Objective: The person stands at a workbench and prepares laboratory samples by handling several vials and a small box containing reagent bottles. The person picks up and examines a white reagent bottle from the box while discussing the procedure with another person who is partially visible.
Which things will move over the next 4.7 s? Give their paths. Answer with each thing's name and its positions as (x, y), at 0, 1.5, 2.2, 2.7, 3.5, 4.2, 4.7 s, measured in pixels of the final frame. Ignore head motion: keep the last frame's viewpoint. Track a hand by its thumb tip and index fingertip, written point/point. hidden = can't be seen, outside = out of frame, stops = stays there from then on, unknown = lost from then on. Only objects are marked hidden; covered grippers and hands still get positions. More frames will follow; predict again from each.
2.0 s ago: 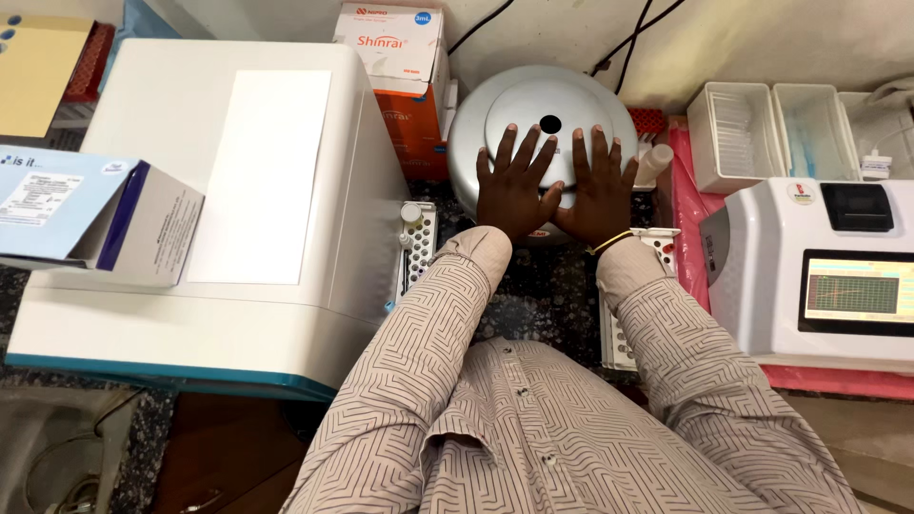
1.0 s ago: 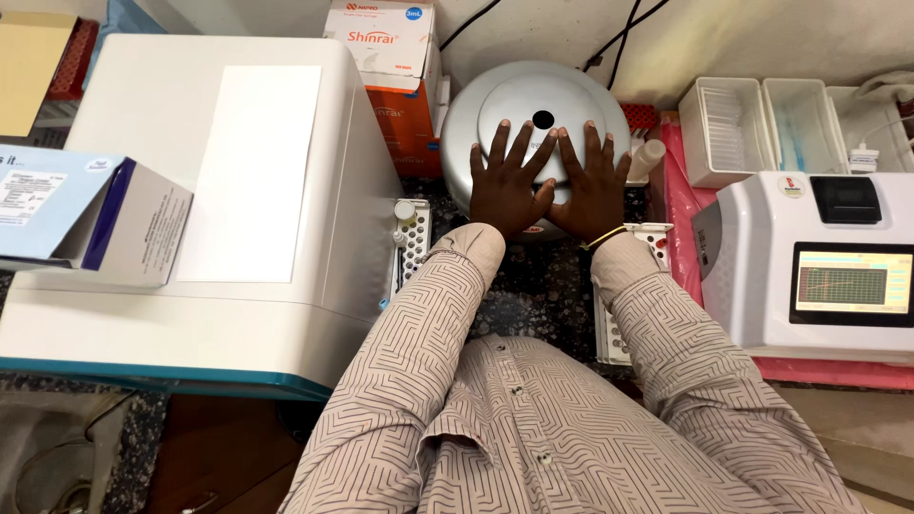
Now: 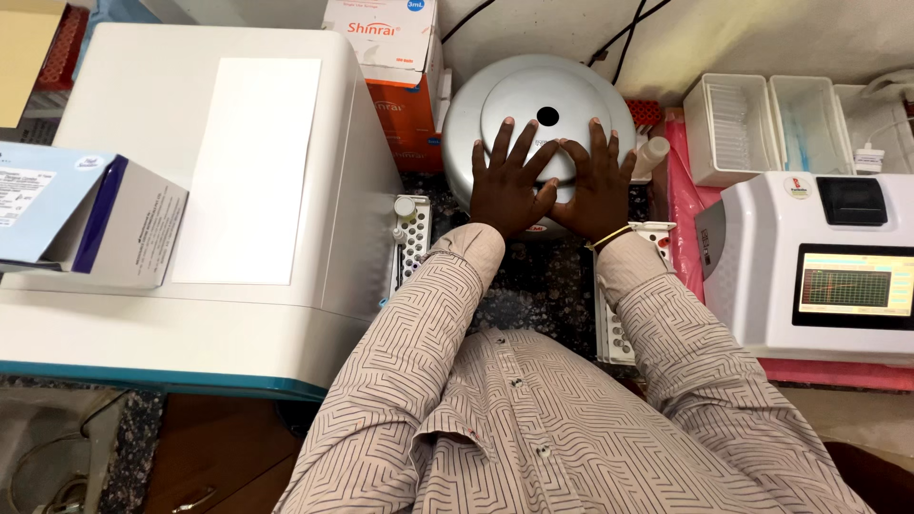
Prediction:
left hand: (552, 186)/(554, 142) (550, 186)/(553, 143) (548, 188)/(552, 135) (542, 179)/(538, 127) stops
right hand: (539, 193)/(564, 140) (540, 193)/(563, 142) (541, 191)/(562, 133) (535, 182)/(557, 126) (535, 179)/(568, 121) stops

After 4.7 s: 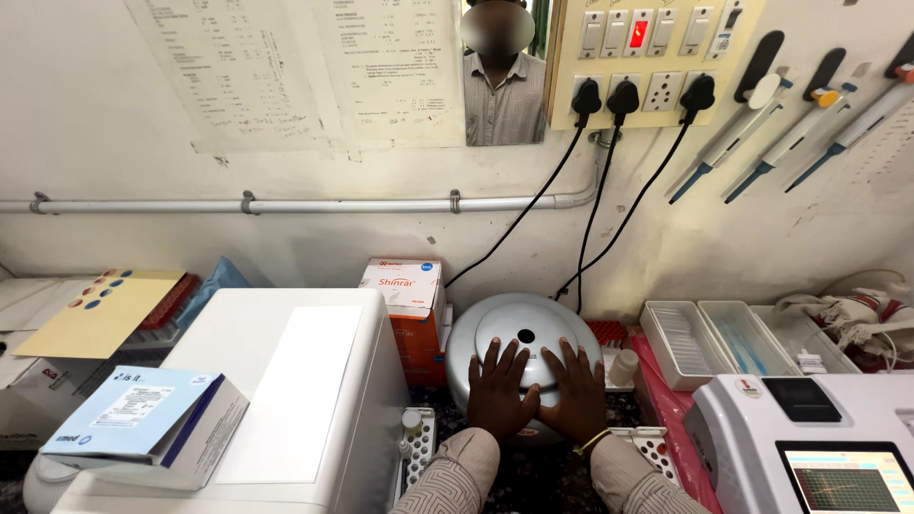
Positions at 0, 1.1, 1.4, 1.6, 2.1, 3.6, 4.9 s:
right hand: (530, 396)/(545, 347) (529, 394)/(544, 346) (528, 393)/(543, 346) (528, 392)/(542, 345) (528, 391)/(541, 346) (557, 110)/(610, 32) (523, 285)/(549, 219)

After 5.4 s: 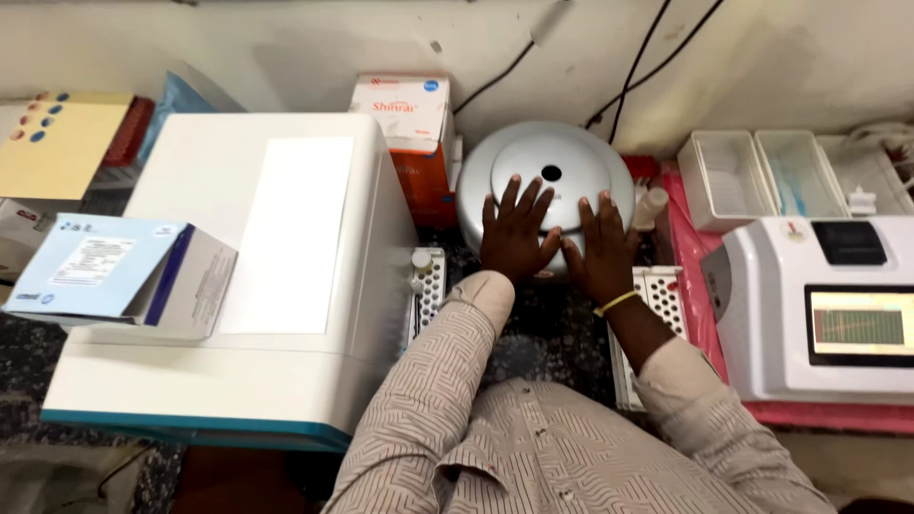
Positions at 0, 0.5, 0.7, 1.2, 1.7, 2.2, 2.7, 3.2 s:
right hand: (563, 244)/(587, 201) (564, 245)/(599, 202) (561, 244)/(592, 202) (702, 217)/(727, 193) (745, 211)/(756, 200) (755, 205)/(773, 208) (759, 188)/(768, 195) (785, 183)/(780, 182)

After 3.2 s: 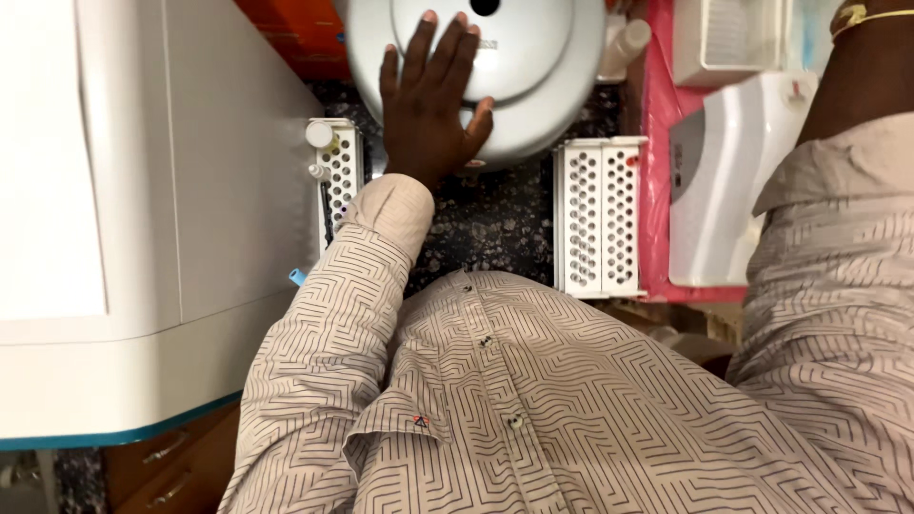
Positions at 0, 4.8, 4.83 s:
left hand: (482, 104)/(473, 29) (482, 100)/(457, 81) (482, 100)/(457, 81)
right hand: (804, 6)/(796, 4) (603, 244)/(612, 248) (607, 244)/(616, 248)

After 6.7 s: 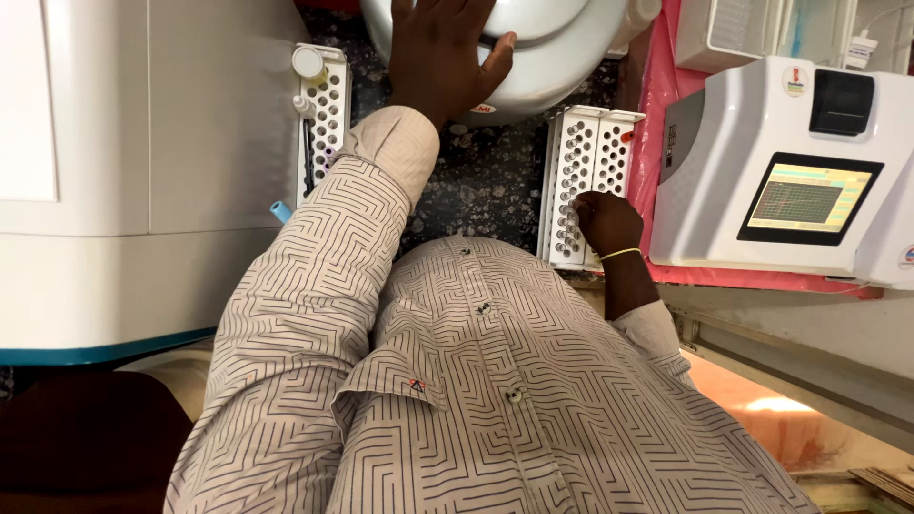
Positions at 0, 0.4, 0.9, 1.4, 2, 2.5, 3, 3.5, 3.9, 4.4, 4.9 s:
small red-orange reagent box: hidden hidden (344, 217) (331, 205) (321, 222) (292, 272) outside outside (426, 479) (465, 427) (530, 396)
small clear test tube: (573, 207) (590, 181) hidden hidden hidden hidden hidden hidden hidden hidden hidden
right hand: (577, 203)/(578, 202) (580, 183)/(589, 175) (457, 211)/(464, 197) (365, 211)/(343, 166) (353, 217)/(335, 169) (335, 262)/(350, 191) (302, 482)/(286, 399) (382, 475)/(357, 384) (483, 444)/(430, 355) (503, 384)/(458, 296) (560, 378)/(521, 249)

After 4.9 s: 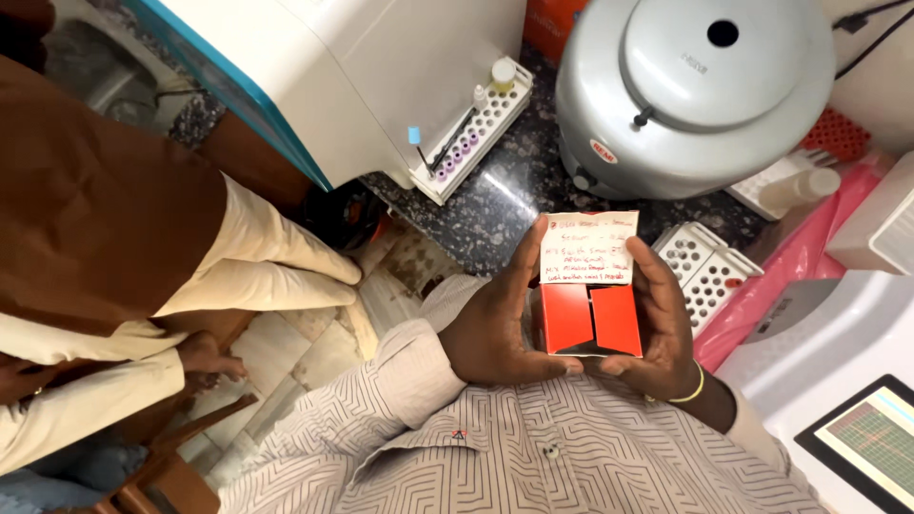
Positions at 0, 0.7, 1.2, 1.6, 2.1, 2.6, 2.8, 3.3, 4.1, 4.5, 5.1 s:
small red-orange reagent box: (590, 303) (583, 300) (581, 304) (585, 304) (576, 299) (575, 315) (579, 322) (580, 321) (576, 298) (570, 296) (596, 312)
left hand: (572, 375)/(536, 217) (568, 387)/(526, 229) (561, 375)/(534, 221) (556, 365)/(534, 220) (530, 351)/(499, 214) (61, 230)/outside (46, 242)/outside (95, 239)/outside (170, 247)/(81, 231) (462, 345)/(437, 246) (564, 380)/(560, 243)
right hand: (600, 367)/(631, 241) (611, 354)/(629, 226) (596, 368)/(625, 229) (589, 366)/(628, 229) (577, 350)/(614, 223) (642, 320)/(591, 224) (658, 319)/(591, 227) (660, 311)/(592, 233) (595, 301)/(602, 221) (566, 322)/(590, 225) (572, 352)/(611, 236)

